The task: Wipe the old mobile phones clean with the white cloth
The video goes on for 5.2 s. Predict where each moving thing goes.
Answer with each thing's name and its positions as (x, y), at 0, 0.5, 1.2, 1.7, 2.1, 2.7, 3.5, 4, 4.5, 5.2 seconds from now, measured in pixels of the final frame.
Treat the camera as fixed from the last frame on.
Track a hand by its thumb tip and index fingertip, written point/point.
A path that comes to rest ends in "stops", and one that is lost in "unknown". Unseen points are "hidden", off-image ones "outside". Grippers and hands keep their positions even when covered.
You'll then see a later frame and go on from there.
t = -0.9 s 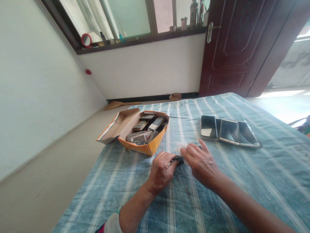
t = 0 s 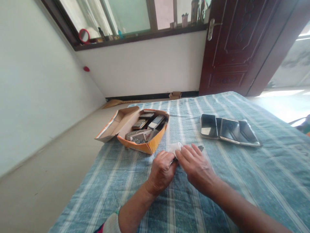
white cloth: (175, 148) (193, 148) (202, 141) (177, 146) (188, 141) (195, 141) (195, 142) (199, 139) (199, 139) (198, 142)
left hand: (176, 158)/(176, 164) (177, 159)/(178, 160) (176, 157)/(176, 158) (175, 156)/(174, 162) (177, 157)/(177, 157) (176, 156)/(176, 157) (175, 155)/(175, 155) (174, 155)/(174, 155) (181, 166)/(183, 166) (183, 172)/(183, 168)
right hand: (183, 158)/(176, 153) (199, 149)/(191, 150) (206, 143)/(197, 137) (181, 157)/(176, 154) (194, 145)/(189, 147) (204, 144)/(197, 146) (205, 149)/(196, 148) (206, 144)/(201, 145) (206, 142)/(199, 140) (207, 146)/(198, 143)

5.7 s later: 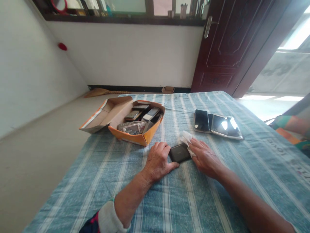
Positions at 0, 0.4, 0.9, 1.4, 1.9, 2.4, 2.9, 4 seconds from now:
dark grey smartphone: (181, 153) (180, 153) (183, 151) (182, 150) (182, 150) (185, 148) stops
white cloth: (187, 141) (185, 140) (179, 145) (177, 145) (195, 141) (196, 159) (199, 169) (199, 166)
left hand: (177, 164)/(172, 153) (177, 165)/(172, 153) (176, 162)/(172, 153) (174, 161)/(171, 152) (179, 162)/(172, 145) (203, 172)/(196, 146) (198, 166)/(195, 165) (186, 157)/(183, 154)
right hand: (194, 155)/(184, 146) (193, 152)/(183, 148) (184, 157)/(175, 155) (181, 157)/(174, 155) (199, 142)/(195, 136) (198, 156)/(194, 154) (205, 168)/(200, 150) (210, 164)/(207, 154)

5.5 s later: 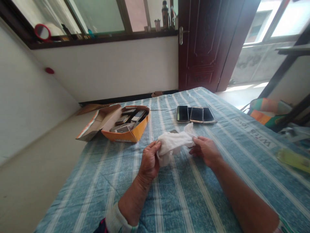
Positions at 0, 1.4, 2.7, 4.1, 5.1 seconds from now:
dark grey smartphone: (172, 132) (172, 132) (172, 132) (172, 132) (160, 138)
white cloth: (173, 143) (177, 153) (179, 149) (176, 155) (171, 138)
left hand: (164, 143)/(163, 143) (172, 151)/(164, 132) (173, 151)/(174, 149) (171, 152)/(170, 153) (165, 149)/(164, 143)
right hand: (191, 139)/(191, 142) (181, 155)/(178, 154) (183, 147)/(180, 143) (179, 158)/(175, 147) (174, 139)/(169, 139)

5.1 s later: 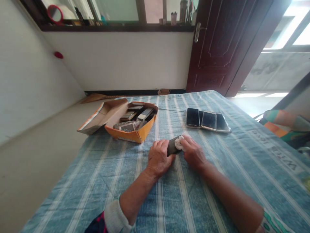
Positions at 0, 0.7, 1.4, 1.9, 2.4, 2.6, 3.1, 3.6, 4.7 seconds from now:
dark grey smartphone: (174, 146) (174, 146) (173, 147) (170, 148) (176, 145) (175, 145) (175, 145) (173, 139) (172, 138)
white cloth: (180, 143) (182, 139) (178, 141) (175, 143) (191, 132) (185, 133) (185, 134) (188, 130) (182, 129)
left hand: (171, 154)/(171, 147) (171, 155)/(168, 140) (171, 156)/(169, 139) (170, 155)/(168, 139) (170, 155)/(168, 139) (169, 156)/(167, 138) (169, 155)/(167, 138) (170, 146)/(168, 149) (169, 143)/(168, 146)
right hand: (183, 144)/(177, 144) (185, 144)/(178, 142) (180, 146)/(174, 142) (177, 146)/(172, 146) (198, 137)/(188, 132) (192, 139)/(183, 134) (187, 139)/(179, 135) (195, 135)/(186, 129) (183, 138)/(177, 133)

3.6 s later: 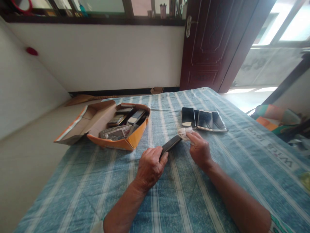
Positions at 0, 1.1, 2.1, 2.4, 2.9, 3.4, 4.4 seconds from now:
dark grey smartphone: (170, 144) (168, 143) (172, 146) (173, 147) (171, 150) stops
white cloth: (185, 133) (179, 133) (185, 132) (181, 133) (173, 140) (176, 137) (177, 137)
left hand: (166, 153)/(164, 155) (164, 150)/(164, 152) (164, 156)/(164, 138) (165, 156)/(167, 138) (168, 155)/(168, 141) (168, 156)/(169, 142) (166, 156)/(163, 143)
right hand: (193, 139)/(183, 132) (180, 143)/(173, 138) (191, 138)/(183, 132) (187, 139)/(177, 135) (175, 148)/(168, 148) stops

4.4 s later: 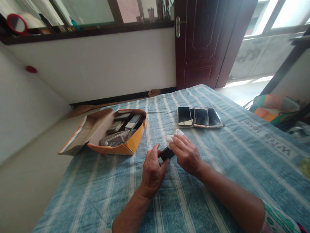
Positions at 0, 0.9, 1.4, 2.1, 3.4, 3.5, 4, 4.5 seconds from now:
dark grey smartphone: (168, 152) (173, 149) (169, 148) (171, 146) (166, 146) (164, 146) (167, 151) (167, 151)
white cloth: (173, 138) (180, 132) (177, 133) (179, 133) (176, 135) (175, 135) (169, 132) (171, 132)
left hand: (165, 157)/(160, 145) (164, 157)/(160, 143) (161, 154)/(161, 143) (160, 153)/(162, 144) (158, 151)/(149, 140) (157, 149)/(148, 140) (163, 145)/(156, 137) (164, 147)/(157, 137)
right hand: (173, 147)/(167, 148) (187, 135)/(179, 135) (183, 139)/(173, 135) (186, 138)/(177, 133) (184, 139)/(175, 134) (184, 140)/(174, 135) (178, 144)/(167, 134) (176, 142)/(167, 135)

